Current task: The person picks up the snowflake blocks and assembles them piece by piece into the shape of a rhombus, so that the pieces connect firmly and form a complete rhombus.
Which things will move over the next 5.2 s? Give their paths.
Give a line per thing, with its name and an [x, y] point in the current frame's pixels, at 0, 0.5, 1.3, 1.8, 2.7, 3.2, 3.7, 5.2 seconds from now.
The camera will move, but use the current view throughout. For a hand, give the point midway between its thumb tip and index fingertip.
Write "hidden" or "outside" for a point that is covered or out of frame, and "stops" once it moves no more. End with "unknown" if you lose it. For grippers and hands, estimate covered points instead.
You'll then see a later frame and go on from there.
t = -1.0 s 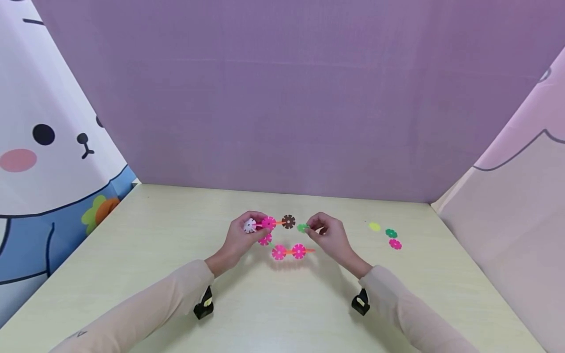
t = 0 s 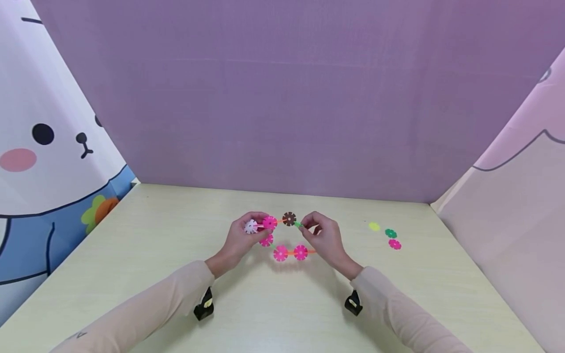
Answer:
multicolored snowflake block chain: [267, 240] [266, 242] [270, 251] [269, 253] [266, 254] [264, 254] [264, 257] [261, 259]
light green snowflake block: [298, 225] [298, 225] [298, 226] [297, 225] [294, 227] [292, 227] [290, 227] [288, 229]
left hand: [268, 225] [268, 227] [275, 233] [275, 233] [273, 231] stops
right hand: [299, 227] [299, 228] [300, 228] [299, 228] [295, 228] [293, 228] [291, 229] [287, 231]

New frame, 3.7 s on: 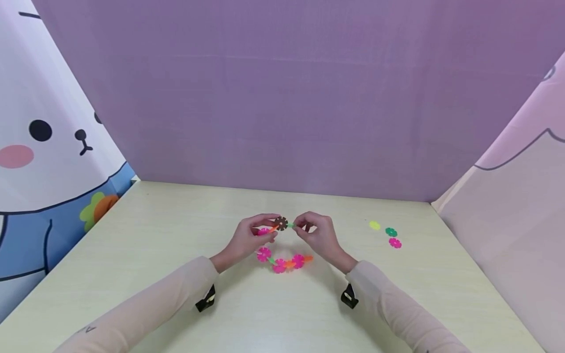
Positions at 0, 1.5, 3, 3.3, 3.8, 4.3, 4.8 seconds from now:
right hand: [292, 228] [287, 229] [360, 224] [370, 225] [373, 225] stops

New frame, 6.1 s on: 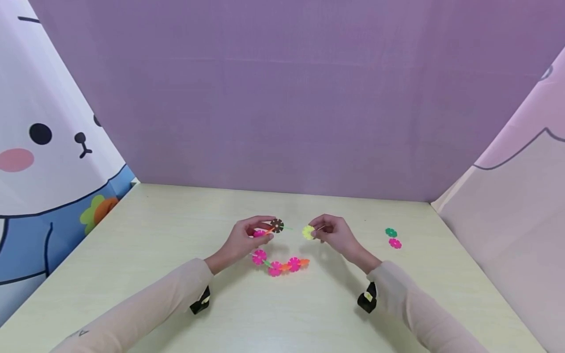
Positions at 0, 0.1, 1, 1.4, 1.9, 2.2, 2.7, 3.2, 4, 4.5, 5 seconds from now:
yellow snowflake block: [309, 232] [305, 232] [297, 231] [295, 231] [294, 230] [295, 232] [294, 233] [292, 232] stops
right hand: [309, 230] [305, 230] [296, 228] [295, 228] [295, 227] [295, 229] [294, 231] [293, 228] [294, 226] [293, 225] [321, 225]

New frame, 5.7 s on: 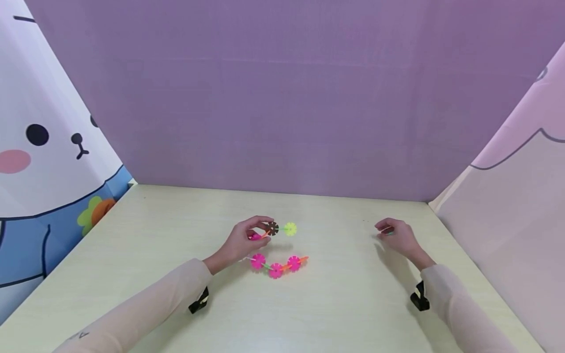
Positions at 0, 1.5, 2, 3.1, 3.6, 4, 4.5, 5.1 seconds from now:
pink snowflake block: hidden [394, 242] [381, 237] [315, 235] [303, 231] stops
right hand: [377, 232] [394, 242] [381, 236] [318, 236] [306, 233] [304, 233] stops

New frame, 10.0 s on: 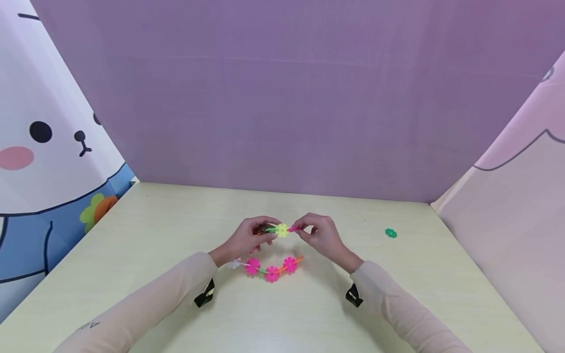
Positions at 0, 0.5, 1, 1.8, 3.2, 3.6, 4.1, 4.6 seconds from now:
right hand: [292, 231] [292, 233] [291, 233] [292, 231] [290, 233] [292, 231] [319, 229] [358, 227]

